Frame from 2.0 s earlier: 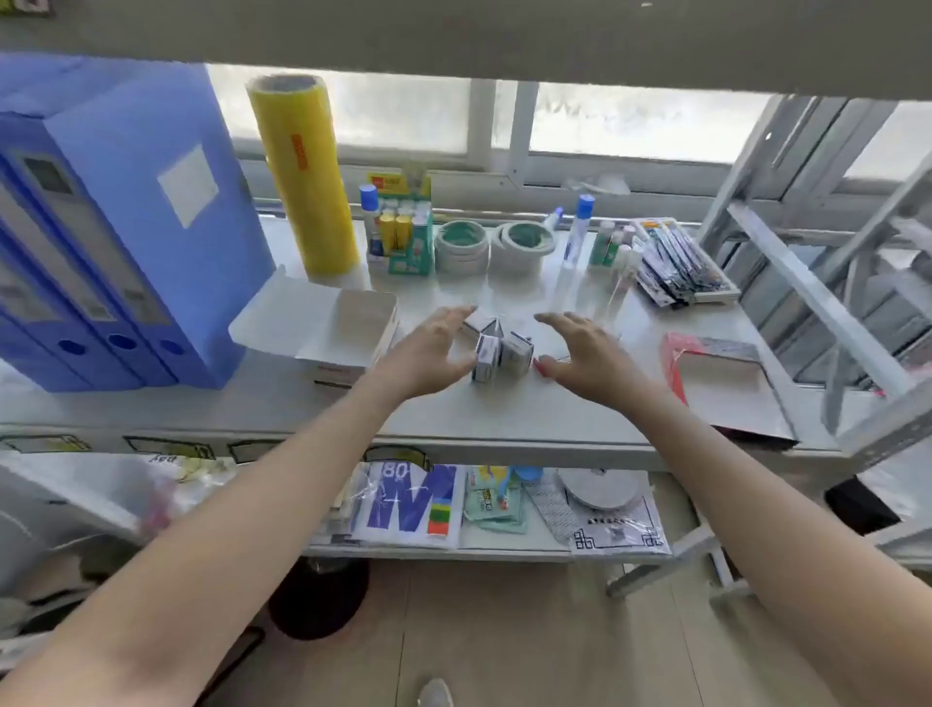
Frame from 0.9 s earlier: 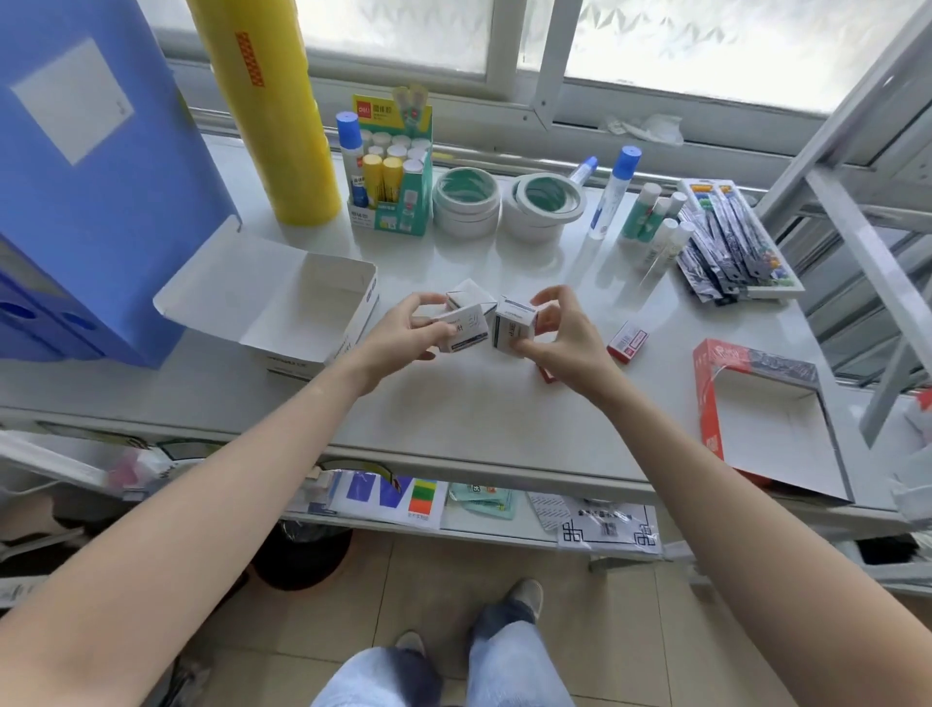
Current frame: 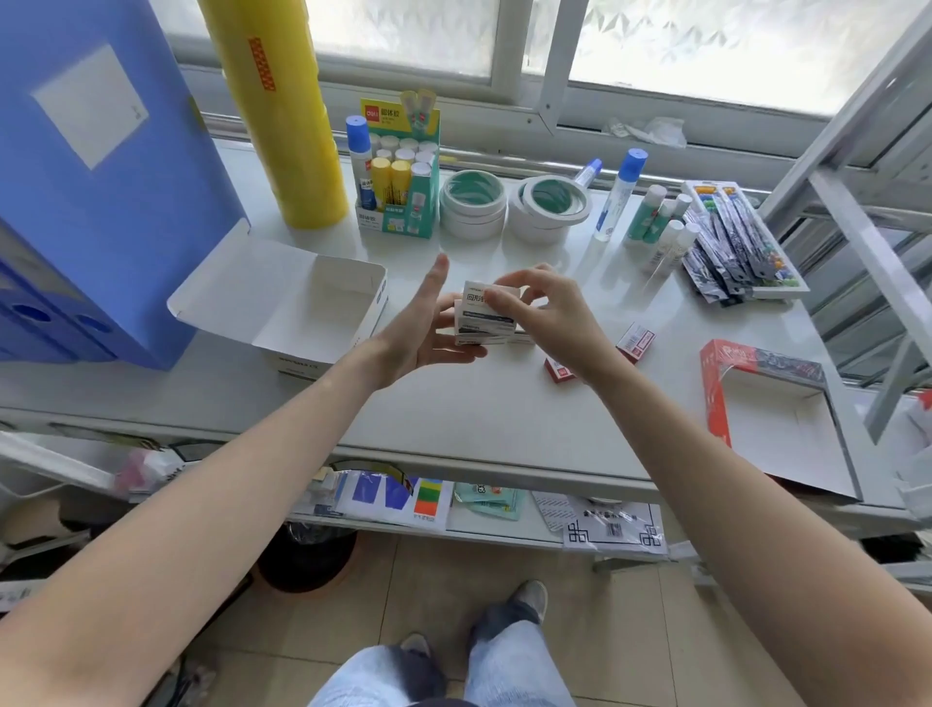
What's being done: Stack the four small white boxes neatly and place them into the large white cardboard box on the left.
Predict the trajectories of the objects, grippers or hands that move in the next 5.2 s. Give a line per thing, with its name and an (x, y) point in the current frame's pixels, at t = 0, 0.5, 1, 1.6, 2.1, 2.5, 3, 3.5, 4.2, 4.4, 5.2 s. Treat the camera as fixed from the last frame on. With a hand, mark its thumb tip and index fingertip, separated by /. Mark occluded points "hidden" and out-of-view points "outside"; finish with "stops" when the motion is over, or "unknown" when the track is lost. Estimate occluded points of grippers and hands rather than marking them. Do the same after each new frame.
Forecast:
pair of small white boxes: (482, 329) (465, 338) (418, 324) (419, 299) (419, 314) (378, 329) (365, 336) (378, 340) (371, 338) stops
pair of small white boxes: (486, 303) (473, 310) (426, 300) (428, 276) (428, 292) (383, 311) (367, 315) (378, 320) (372, 315) stops
large white cardboard box with lid: (329, 315) (329, 315) (329, 315) (359, 308) (418, 354) (413, 359) (419, 353) (419, 350) stops
left hand: (447, 258)/(496, 307) (460, 294)/(480, 317) (403, 272)/(436, 308) (372, 345)/(395, 327) (367, 343)/(396, 340) (368, 350)/(345, 287) (372, 351)/(369, 307) (382, 358)/(368, 318) (381, 344)/(371, 306) (377, 345)/(374, 306) (481, 301)/(478, 251)
right hand: (486, 290)/(487, 290) (460, 327)/(465, 274) (414, 335)/(427, 300) (405, 314)/(427, 279) (408, 328)/(431, 297) (368, 340)/(396, 308) (379, 342)/(375, 287) (390, 349)/(410, 316) (370, 341)/(387, 324) (383, 345)/(396, 336) (526, 292)/(522, 276)

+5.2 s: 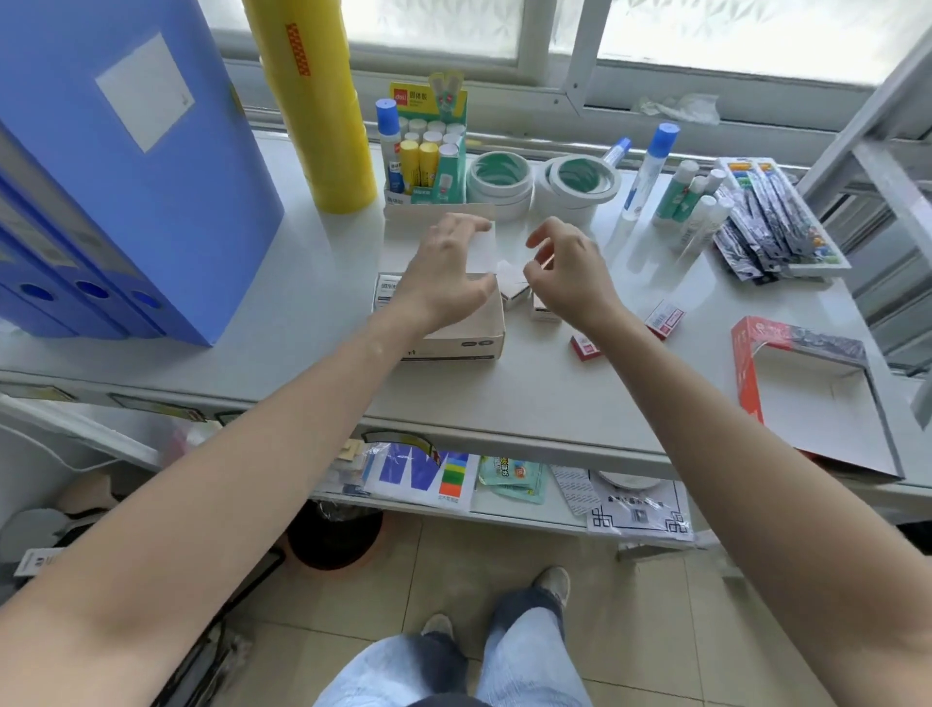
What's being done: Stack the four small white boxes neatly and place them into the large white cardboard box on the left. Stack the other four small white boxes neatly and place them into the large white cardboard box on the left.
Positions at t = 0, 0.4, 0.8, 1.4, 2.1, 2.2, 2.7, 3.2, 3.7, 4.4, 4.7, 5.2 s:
pair of small white boxes: (510, 280) (510, 284) (510, 288) (528, 242) (492, 265) (488, 267) (467, 280) (478, 299) (449, 304) (434, 295) (434, 313) (430, 312)
pair of small white boxes: (540, 303) (534, 292) (533, 294) (577, 240) (550, 244) (548, 247) (525, 256) (472, 269) (447, 276) (440, 269) (434, 289) (430, 290)
large white cardboard box with lid: (441, 319) (441, 319) (441, 319) (441, 319) (441, 319) (441, 319) (441, 319) (441, 319) (441, 319) (423, 318) stops
left hand: (491, 273)/(487, 224) (520, 294)/(518, 250) (507, 282)/(508, 264) (541, 265)/(518, 232) (486, 303)/(502, 242) (482, 303)/(498, 245) (466, 311)/(479, 257) (484, 307)/(468, 250) (454, 314)/(440, 278) (396, 301)/(372, 223) (414, 319)/(364, 238) (403, 320)/(361, 237)
right hand: (535, 263)/(531, 248) (531, 310)/(539, 268) (548, 306)/(540, 268) (584, 243)/(580, 223) (566, 232)/(549, 245) (569, 232)/(548, 247) (530, 215)/(526, 234) (440, 232)/(459, 253) (441, 309)/(426, 252) (443, 306)/(436, 260) (446, 315)/(440, 283) (444, 311)/(435, 277)

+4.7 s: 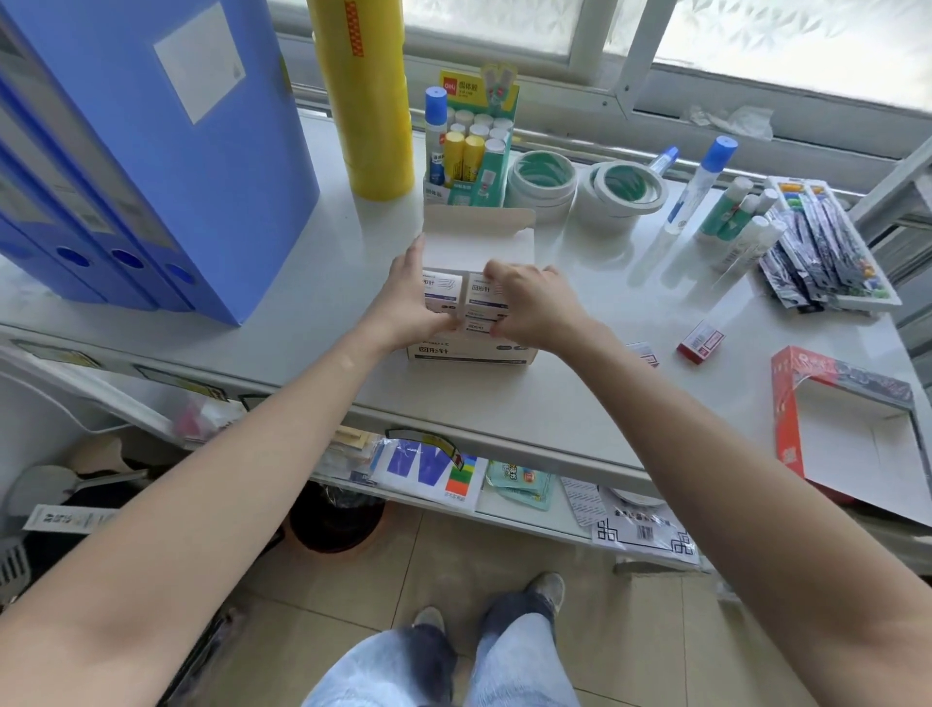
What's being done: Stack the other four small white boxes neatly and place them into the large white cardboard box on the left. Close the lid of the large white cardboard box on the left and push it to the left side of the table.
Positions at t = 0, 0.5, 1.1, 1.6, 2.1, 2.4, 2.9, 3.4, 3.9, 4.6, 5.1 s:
left hand: (463, 320)/(421, 233) (452, 319)/(418, 231) (450, 319)/(416, 234) (444, 319)/(416, 232) (452, 313)/(409, 236) (454, 317)/(408, 239) (437, 277)/(397, 227) (409, 314)/(414, 274) (432, 328)/(427, 291) (432, 340)/(425, 289) (411, 339)/(420, 306)
right hand: (496, 320)/(493, 286) (493, 315)/(488, 280) (509, 303)/(506, 273) (513, 301)/(502, 272) (477, 299)/(494, 280) (492, 302)/(495, 282) (544, 269)/(536, 270) (548, 326)/(532, 265) (523, 320)/(514, 297) (504, 329)/(520, 287) (497, 342)/(485, 289)

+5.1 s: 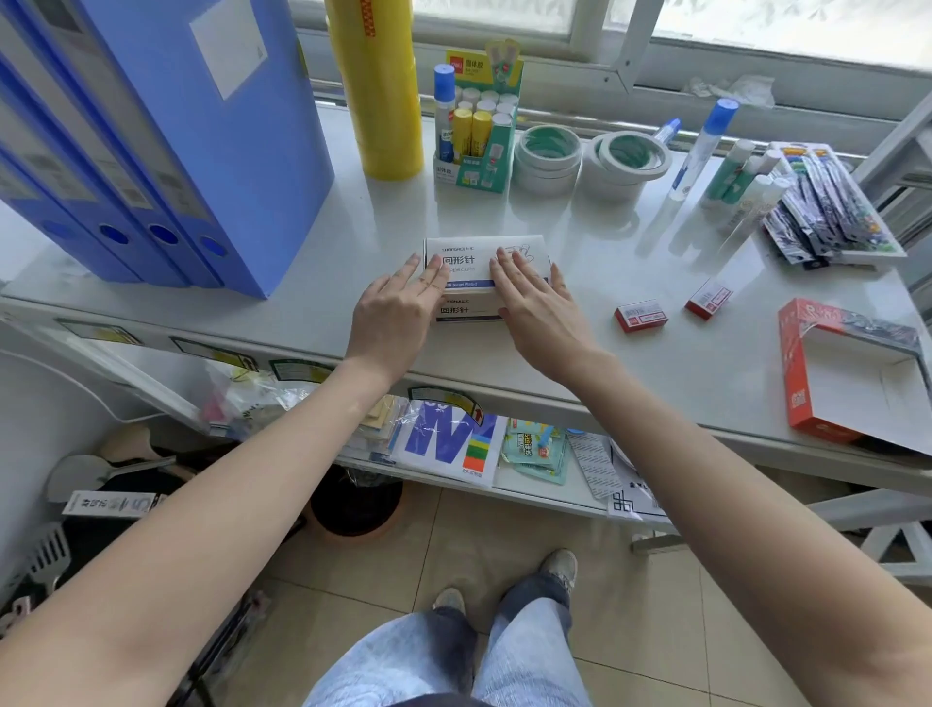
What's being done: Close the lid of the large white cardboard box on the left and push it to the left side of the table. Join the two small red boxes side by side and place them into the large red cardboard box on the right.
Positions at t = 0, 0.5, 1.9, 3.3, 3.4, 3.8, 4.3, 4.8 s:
large white cardboard box with lid: (486, 276) (486, 276) (399, 240) (381, 238) stops
small red box: (641, 316) (641, 316) (641, 316) (639, 314) (645, 310) (638, 285) (628, 281) (615, 284)
small red box: (708, 299) (708, 299) (708, 299) (706, 295) (709, 288) (705, 273) (702, 268) (676, 254)
left hand: (429, 304)/(436, 272) (450, 281)/(423, 269) (380, 221)/(346, 185) (648, 325)/(640, 290) (653, 315)/(644, 284) (610, 266)/(645, 279) (592, 246)/(636, 275) (615, 286)/(604, 275)
right hand: (511, 303)/(498, 252) (522, 262)/(562, 238) (437, 223)/(462, 218) (698, 306)/(715, 279) (701, 291)/(712, 272) (741, 266)/(689, 277) (694, 277)/(701, 269) (696, 256)/(679, 263)

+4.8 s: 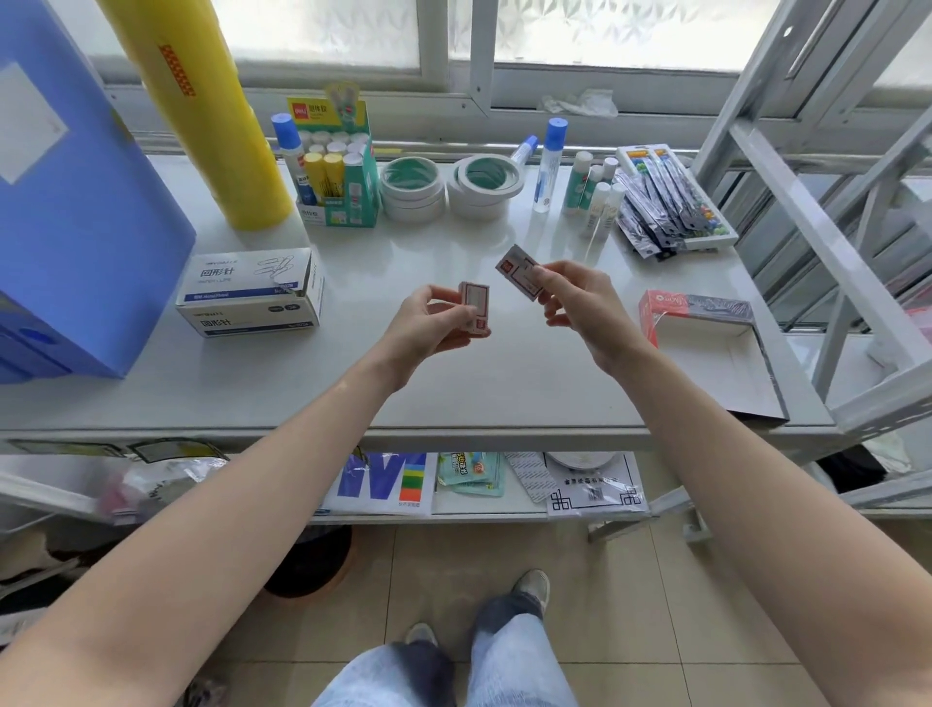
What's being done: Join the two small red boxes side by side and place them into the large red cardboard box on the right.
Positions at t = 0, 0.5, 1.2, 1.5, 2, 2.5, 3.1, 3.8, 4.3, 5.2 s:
small red box: (473, 308) (476, 303) (471, 291) (460, 287) (455, 287) (514, 297) (702, 340) (653, 333) (645, 331) (620, 324)
small red box: (521, 271) (530, 257) (504, 278) (492, 280) (482, 281) (518, 285) (729, 329) (682, 324) (707, 323) (680, 322)
large red cardboard box: (712, 356) (712, 356) (712, 356) (712, 356) (712, 356) (712, 356) (712, 356) (670, 357) (656, 355) (638, 355)
left hand: (473, 310)/(464, 300) (474, 293)/(472, 283) (452, 276)/(468, 277) (445, 273)/(464, 271) (438, 263)/(460, 275) (505, 284)/(509, 276) (659, 318)/(630, 296) (640, 353)/(616, 301) (669, 350)/(614, 277) (627, 339)/(601, 282)
right hand: (536, 271)/(527, 279) (533, 276)/(521, 272) (498, 288)/(510, 272) (498, 305)/(498, 266) (488, 307)/(490, 266) (516, 315)/(524, 262) (704, 351)/(711, 327) (670, 336)/(663, 313) (696, 336)/(686, 309) (690, 334)/(671, 312)

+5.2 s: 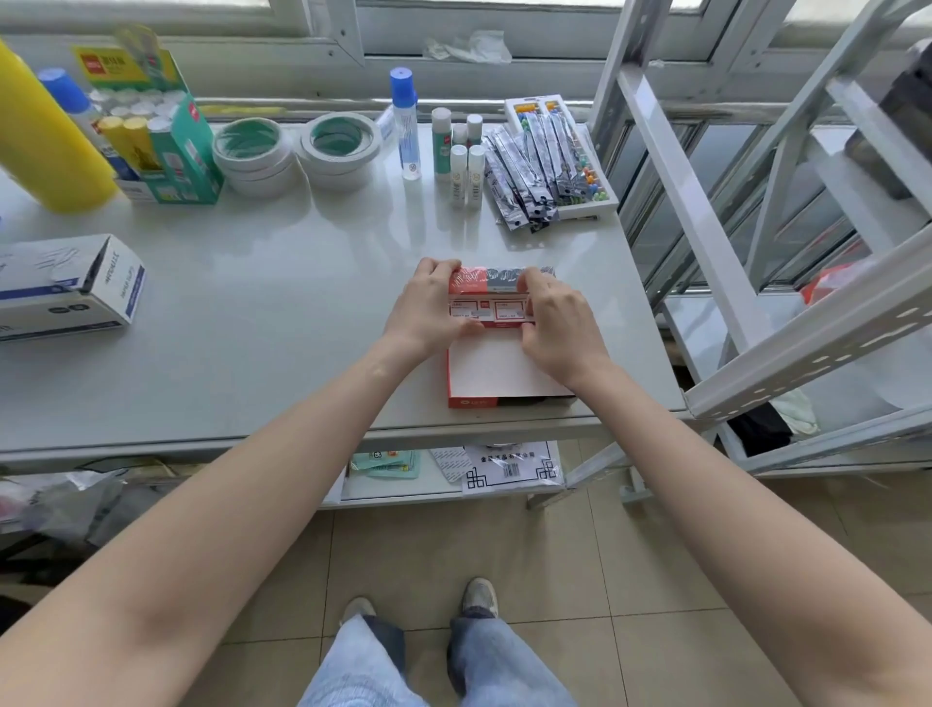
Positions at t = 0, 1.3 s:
small red box: (470, 309) (239, 290)
small red box: (513, 309) (289, 286)
large red cardboard box: (507, 338) (264, 314)
left hand: (481, 325)/(456, 260) (233, 325)/(204, 264)
right hand: (544, 317)/(526, 293) (336, 295)/(336, 275)

